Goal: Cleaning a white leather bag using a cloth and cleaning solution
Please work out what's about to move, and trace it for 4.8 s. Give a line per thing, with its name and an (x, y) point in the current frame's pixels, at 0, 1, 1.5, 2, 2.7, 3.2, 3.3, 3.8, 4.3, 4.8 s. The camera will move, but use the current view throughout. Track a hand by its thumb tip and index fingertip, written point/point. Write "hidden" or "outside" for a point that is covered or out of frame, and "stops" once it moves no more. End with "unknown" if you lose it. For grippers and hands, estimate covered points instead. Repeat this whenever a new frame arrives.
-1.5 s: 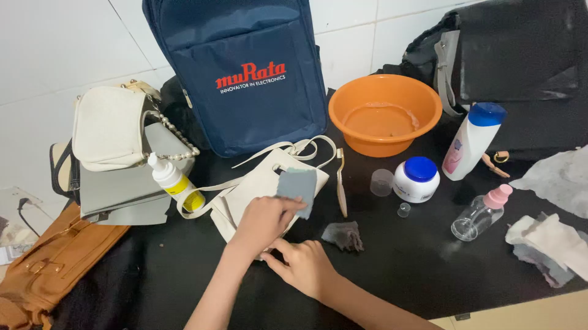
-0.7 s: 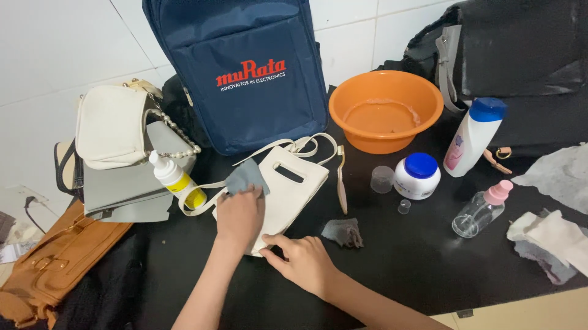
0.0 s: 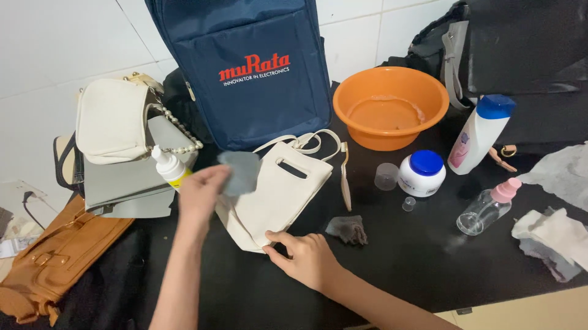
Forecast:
white leather bag with cut-out handle: (274, 195) (255, 171) (274, 129) (256, 202) (250, 218) stops
blue-gray cloth: (239, 172) (152, 173) (163, 173) (219, 189) (243, 196) (256, 226) (256, 226) (259, 170) (268, 178) (260, 238)
left hand: (228, 173)/(230, 168) (132, 171)/(134, 167) (152, 166)/(150, 164) (211, 186)/(217, 186) (247, 212)/(249, 200) (262, 250)/(271, 242) (262, 251)/(272, 240) (262, 187)/(265, 173) (272, 190)/(277, 188) (259, 265)/(268, 257)
right hand: (268, 249)/(269, 235) (251, 212)/(263, 194) (327, 130)/(322, 138) (285, 231)/(280, 238) (271, 276)/(273, 264) (274, 286)/(273, 265) (273, 287)/(272, 265) (277, 284)/(272, 261) (276, 282)/(271, 262) (276, 282)/(274, 270)

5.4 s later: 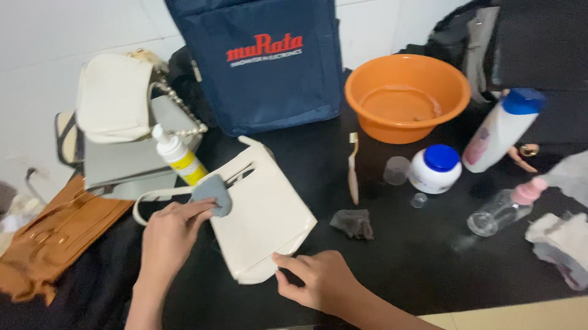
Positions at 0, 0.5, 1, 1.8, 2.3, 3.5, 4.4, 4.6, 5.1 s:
blue-gray cloth: (212, 194) (301, 209) (539, 267) outside outside hidden hidden hidden hidden
white wipe: (560, 236) (560, 236) (560, 236) outside (414, 200) (276, 182) (271, 230) (212, 214) (216, 181)
left hand: (213, 214)/(214, 205) (287, 204)/(291, 196) (314, 238)/(323, 209) (312, 237)/(318, 198) (329, 241)/(328, 194) (269, 210)/(279, 191) (270, 263)/(276, 248) (229, 232)/(216, 243) (225, 204)/(220, 186)
right hand: (281, 271)/(276, 258) (304, 214)/(301, 196) (546, 250)/(546, 263) outside (438, 186)/(438, 177) (304, 211)/(299, 189) (318, 204)/(313, 184) (317, 205)/(314, 186) (321, 202)/(313, 181)

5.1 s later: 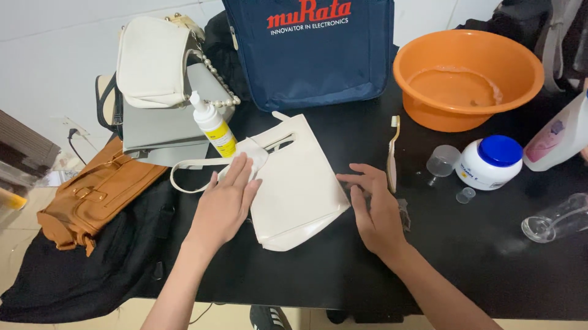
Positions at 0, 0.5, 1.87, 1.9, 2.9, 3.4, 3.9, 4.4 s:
white wipe: (250, 156) (267, 205) (307, 219) (305, 220) (327, 216) (267, 237) (254, 198) (256, 143)
left hand: (258, 181)/(252, 162) (276, 227)/(268, 226) (312, 241)/(311, 223) (309, 241)/(308, 225) (335, 220)/(335, 216) (268, 246)/(273, 244) (256, 205)/(258, 199) (254, 147)/(257, 143)
right hand: (359, 188)/(353, 165) (357, 189)/(353, 174) (355, 188)/(343, 177) (356, 188)/(344, 177) (345, 197)/(341, 193) (344, 195)/(339, 182) (329, 206)/(332, 193) (327, 206)/(330, 192)

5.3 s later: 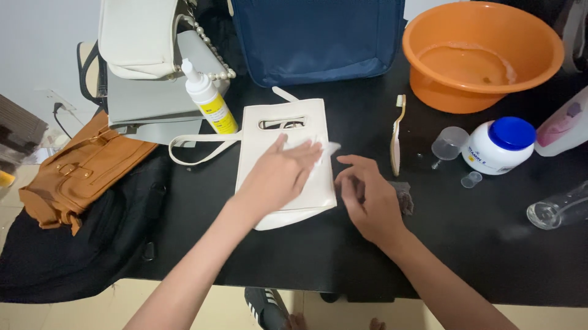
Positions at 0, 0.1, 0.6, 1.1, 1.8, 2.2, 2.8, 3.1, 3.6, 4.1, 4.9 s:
white wipe: (312, 147) (312, 162) (267, 183) (283, 174) (315, 200) (328, 198) (262, 193) (256, 149) (299, 118) (327, 161) (267, 172)
left hand: (308, 166)/(323, 153) (305, 183)/(319, 170) (267, 203)/(276, 198) (290, 187)/(298, 178) (318, 230)/(326, 208) (332, 230)/(345, 215) (263, 201)/(271, 194) (251, 160)/(257, 148) (294, 132)/(302, 119) (315, 177)/(326, 167) (275, 189)/(274, 171)
right hand: (346, 180)/(340, 176) (358, 174)/(346, 158) (351, 177)/(344, 159) (351, 177)/(343, 160) (348, 176)/(343, 159) (359, 173)/(350, 158) (356, 174)/(349, 157) (347, 177)/(344, 159) (344, 181)/(347, 157) (344, 182)/(346, 158) (338, 184)/(340, 162)

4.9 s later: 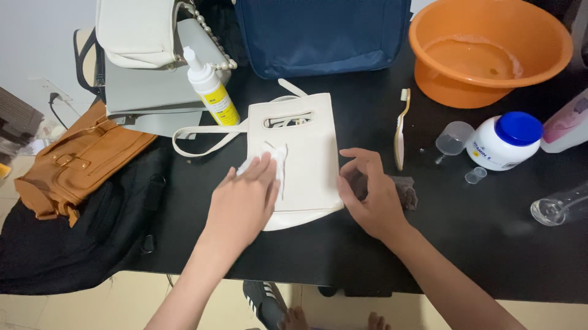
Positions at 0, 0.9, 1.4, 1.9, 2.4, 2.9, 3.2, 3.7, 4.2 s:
white wipe: (268, 165) (275, 190) (323, 198) (338, 194) (319, 141) (314, 151) (301, 186) (281, 152) (269, 142)
left hand: (277, 182)/(275, 164) (270, 221)/(280, 207) (324, 233)/(332, 207) (330, 231)/(347, 199) (318, 164)/(324, 143) (317, 174)/(325, 158) (310, 211)/(310, 198) (283, 169)/(283, 158) (273, 161)/(269, 155)
right hand: (341, 178)/(344, 156) (341, 179)/(342, 157) (353, 170)/(345, 154) (366, 163)/(356, 148) (375, 162)/(367, 145) (363, 165)/(357, 147) (356, 165)/(351, 150) (353, 165)/(349, 150) (352, 165)/(348, 144)

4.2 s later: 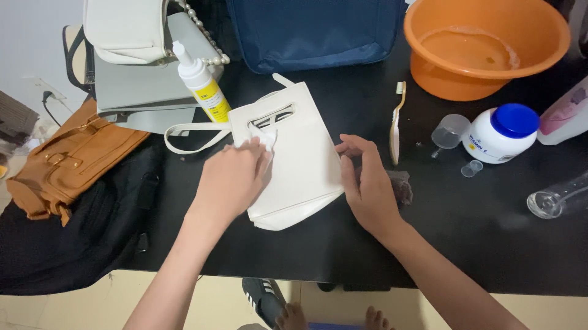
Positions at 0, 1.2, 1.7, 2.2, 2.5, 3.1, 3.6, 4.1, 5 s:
white wipe: (262, 138) (308, 115) (296, 133) (302, 186) (292, 185) (262, 164) (274, 168) (276, 141) (275, 207)
left hand: (266, 157)/(263, 151) (304, 131)/(309, 117) (301, 153)/(304, 139) (310, 214)/(315, 195) (286, 189)/(293, 189) (245, 157)/(249, 152) (260, 178)/(272, 171) (276, 161)/(277, 148) (274, 214)/(278, 204)
right hand: (346, 160)/(342, 138) (361, 155)/(354, 136) (360, 154)/(354, 137) (359, 156)/(353, 140) (359, 156)/(353, 140) (360, 156)/(351, 140) (360, 156)/(353, 140) (359, 156)/(352, 139) (355, 159)/(349, 140)

